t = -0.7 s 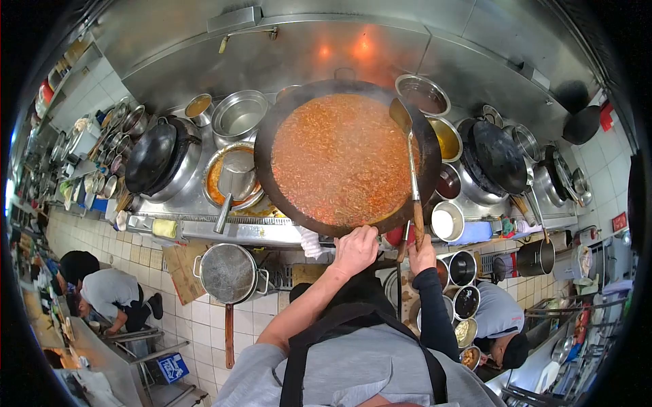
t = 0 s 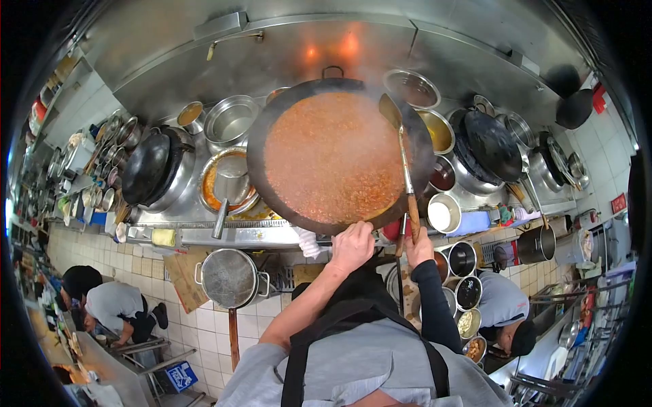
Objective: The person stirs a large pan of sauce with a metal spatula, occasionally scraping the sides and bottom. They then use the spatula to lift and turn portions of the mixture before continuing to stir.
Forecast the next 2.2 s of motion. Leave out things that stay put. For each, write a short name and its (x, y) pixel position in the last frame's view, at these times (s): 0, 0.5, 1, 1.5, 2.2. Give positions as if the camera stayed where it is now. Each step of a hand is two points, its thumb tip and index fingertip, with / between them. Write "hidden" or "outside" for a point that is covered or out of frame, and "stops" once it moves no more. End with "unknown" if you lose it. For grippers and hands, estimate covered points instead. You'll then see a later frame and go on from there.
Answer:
long metal spatula with wooden handle: (406, 173) (407, 172) (395, 149) (352, 118) (321, 139)
right hand: (408, 237)/(417, 233) (408, 237)/(416, 233) (407, 205)/(412, 204) (357, 140)/(359, 141) (348, 167)/(354, 163)

